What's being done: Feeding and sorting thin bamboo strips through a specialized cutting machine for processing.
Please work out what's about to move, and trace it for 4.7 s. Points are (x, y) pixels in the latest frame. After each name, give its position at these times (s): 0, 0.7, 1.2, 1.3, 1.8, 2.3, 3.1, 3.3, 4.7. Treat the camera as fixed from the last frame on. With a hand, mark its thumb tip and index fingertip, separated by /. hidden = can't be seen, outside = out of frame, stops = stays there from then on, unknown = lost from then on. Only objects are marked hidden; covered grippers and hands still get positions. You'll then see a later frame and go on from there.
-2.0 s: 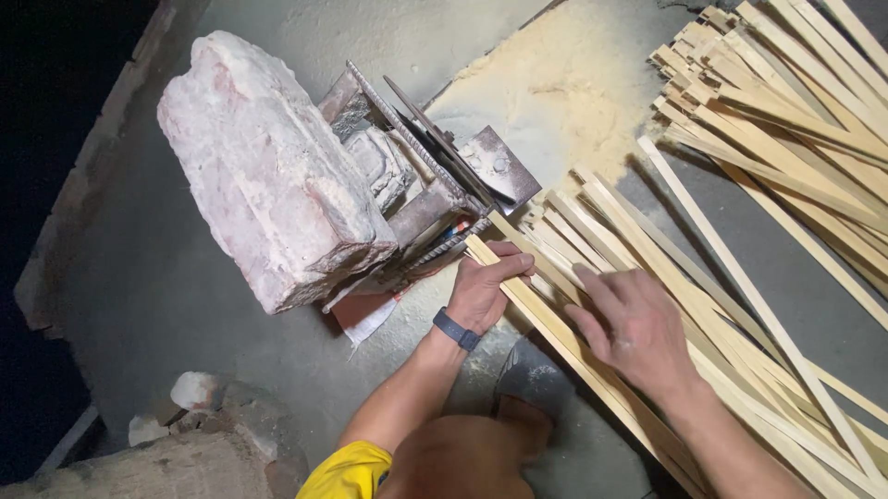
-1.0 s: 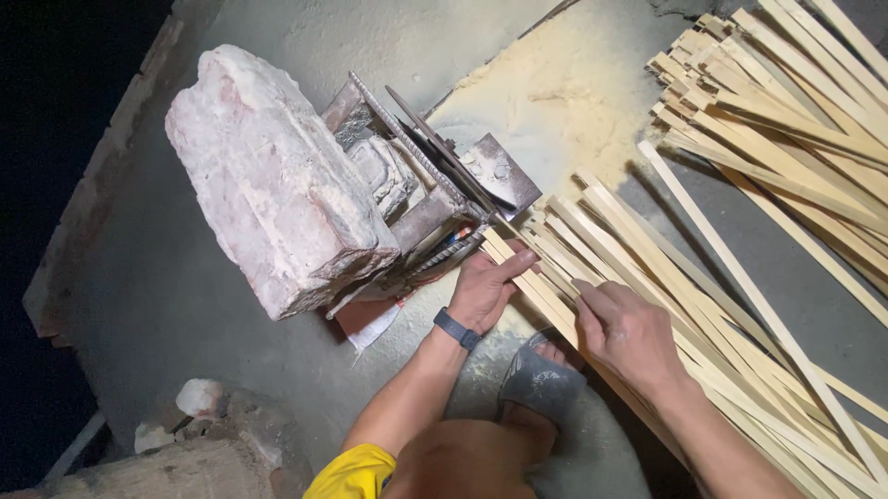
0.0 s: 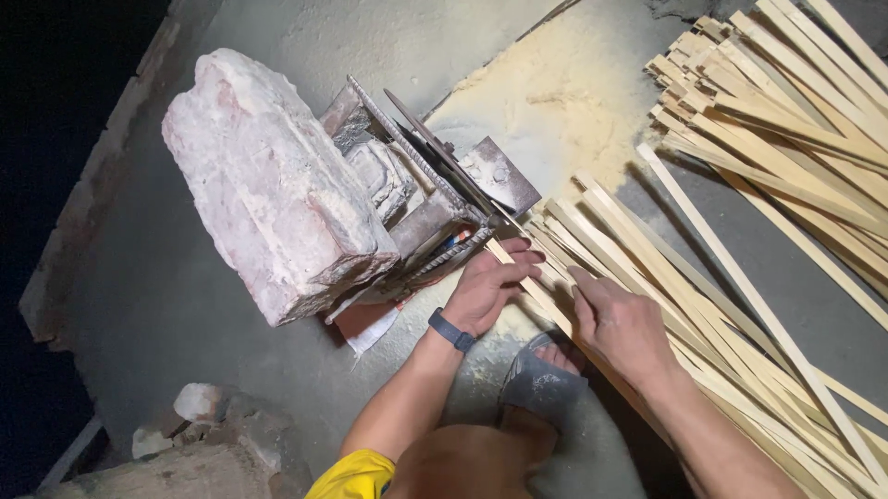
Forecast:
bundle of pale bamboo strips: (728, 360) (728, 360) (728, 360) (728, 360) (728, 360) (728, 360) outside outside outside
thin bamboo strip: hidden (616, 335) (615, 329) (615, 333) (703, 382) (828, 459) hidden hidden hidden
left hand: (523, 263)/(530, 247) (525, 251)/(538, 241) (529, 243)/(541, 232) (535, 251)/(545, 239) (570, 278)/(577, 274) (605, 275)/(602, 271) (689, 423)/(764, 382) (690, 423)/(776, 385) outside
right hand: (579, 296)/(571, 274) (587, 313)/(581, 292) (548, 266)/(550, 265) (558, 279)/(561, 282) (655, 353)/(633, 357) (710, 369)/(701, 352) (759, 450)/(741, 439) (772, 456)/(744, 436) outside

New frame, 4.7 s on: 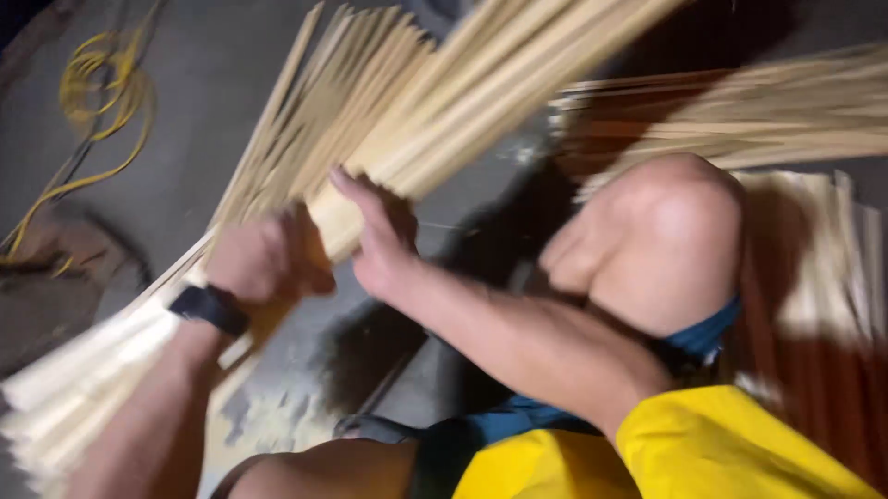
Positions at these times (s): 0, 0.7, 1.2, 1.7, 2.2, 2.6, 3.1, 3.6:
bundle of pale bamboo strips: (364, 187) outside (768, 68) (564, 72) hidden hidden hidden hidden
large bundle of bamboo strips: (312, 132) (312, 132) (312, 132) (312, 132) (305, 175) (321, 176) (336, 186) (333, 189)
left hand: (325, 281)/(297, 251) (585, 36)/outside (608, 125)/(612, 93) (383, 134)/(351, 109) (286, 165)/(223, 160) (294, 191)/(265, 179) (321, 201)/(291, 184) (312, 189)/(303, 190)
right hand: (343, 172)/(341, 168) outside (751, 105)/(756, 76) unknown

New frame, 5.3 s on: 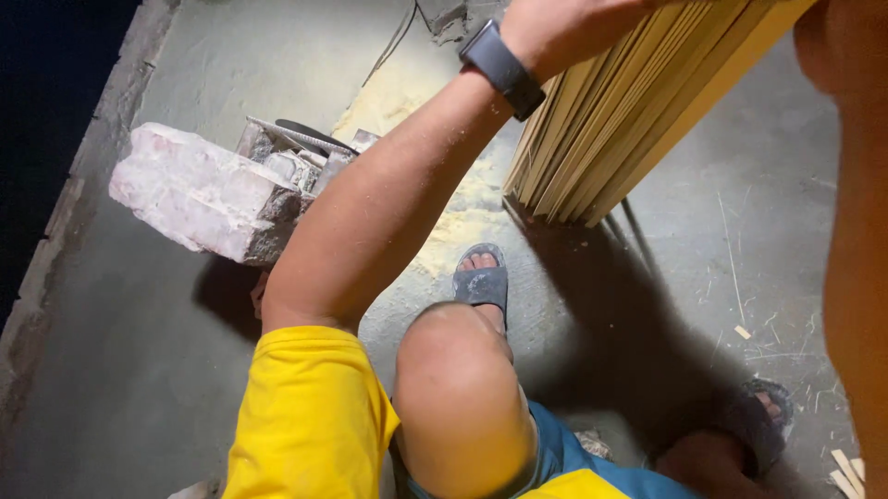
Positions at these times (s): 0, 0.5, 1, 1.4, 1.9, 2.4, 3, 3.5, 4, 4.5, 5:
large bundle of bamboo strips: hidden (695, 30) (671, 104) (653, 256) (637, 266) (610, 281) (633, 281) (631, 235) (626, 167) (633, 133) (654, 108)
flat bundle of bamboo strips: hidden hidden hidden hidden hidden hidden hidden hidden (612, 257) (640, 286) (630, 314)

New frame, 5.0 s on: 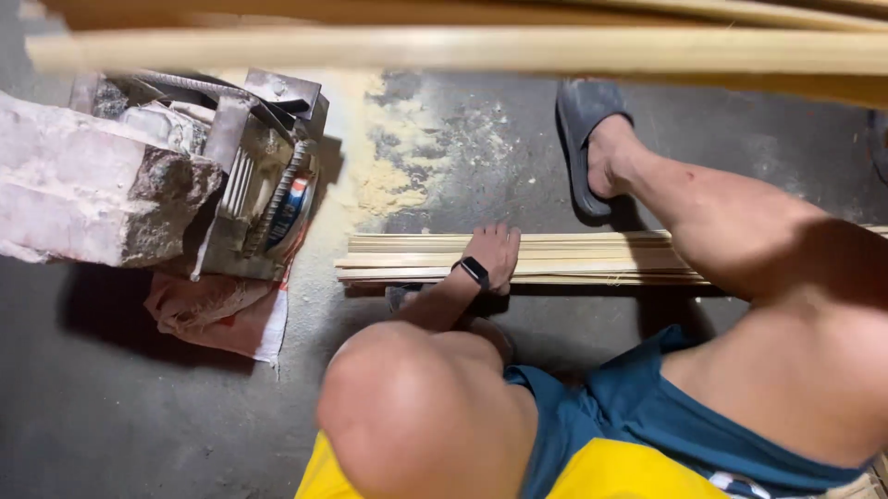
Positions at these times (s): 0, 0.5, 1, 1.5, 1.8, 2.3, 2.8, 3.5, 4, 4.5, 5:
large bundle of bamboo strips: (597, 39) (777, 35) (710, 62) (640, 91) (519, 124) (481, 167) (449, 180) (532, 179) (434, 167) (426, 166) (456, 169)
flat bundle of bamboo strips: (597, 259) (573, 263) (479, 294) stops
thin bamboo strip: hidden hidden hidden hidden hidden (506, 152) (500, 164) (539, 77) (465, 134) (441, 142) (518, 100)
left hand: (507, 241)/(506, 213) (493, 265)/(488, 231) (477, 312)/(467, 264) (414, 305)/(393, 230) (388, 125)/(408, 90) (372, 153)/(368, 134) (349, 213)/(357, 178) (361, 159)/(354, 140) (329, 158)/(326, 139) (347, 156)/(336, 138) (350, 148)/(352, 147)
right hand: (608, 162)/(617, 157) (685, 123)/(679, 118) unknown

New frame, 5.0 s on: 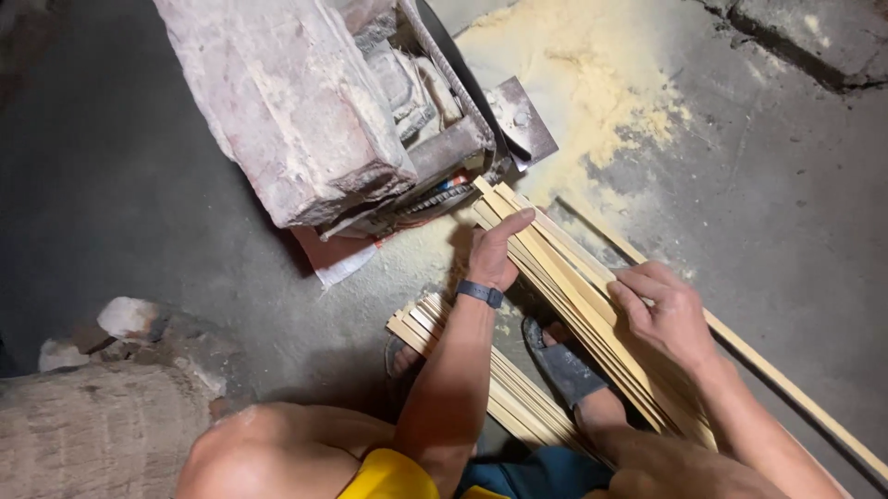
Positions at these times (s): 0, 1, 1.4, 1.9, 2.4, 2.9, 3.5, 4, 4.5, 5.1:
large bundle of bamboo strips: (597, 319) (572, 310) (578, 305) (573, 305) (585, 306) (581, 308) (585, 309) (578, 301) (588, 309) (580, 312)
thin bamboo strip: hidden (626, 276) (631, 279) (608, 270) hidden hidden hidden hidden hidden hidden
thin bamboo strip: hidden hidden hidden hidden (599, 299) (636, 285) hidden hidden hidden hidden
thin bamboo strip: hidden hidden hidden hidden hidden hidden (654, 290) (621, 279) hidden hidden
right hand: (617, 289)/(615, 272) (615, 268)/(613, 245) (597, 260)/(590, 232) (561, 236)/(554, 198) (583, 283)/(593, 263) (583, 239)/(572, 218) (605, 251)/(600, 231) (557, 222)/(552, 198) (589, 268)/(595, 242) (583, 244)/(575, 225)

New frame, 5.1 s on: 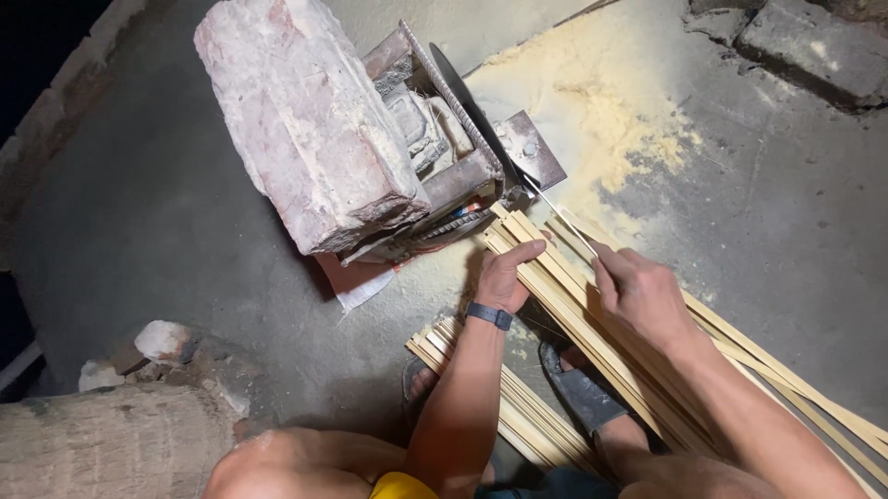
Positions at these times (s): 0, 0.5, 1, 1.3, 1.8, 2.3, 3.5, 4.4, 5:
thin bamboo strip: (652, 316) (630, 305) hidden hidden hidden hidden hidden hidden hidden
thin bamboo strip: hidden hidden (654, 309) (625, 298) hidden hidden hidden hidden hidden
thin bamboo strip: hidden hidden hidden hidden (672, 319) (653, 313) hidden hidden hidden
thin bamboo strip: hidden hidden hidden hidden hidden hidden (664, 316) (630, 306) (629, 298)
right hand: (600, 267)/(591, 249) (563, 240)/(566, 243) (595, 258)/(587, 238) (563, 230)/(556, 225) (606, 265)/(597, 253) (581, 249)/(574, 250) (615, 284)/(608, 274) (567, 240)/(559, 221) (573, 238)/(561, 218)

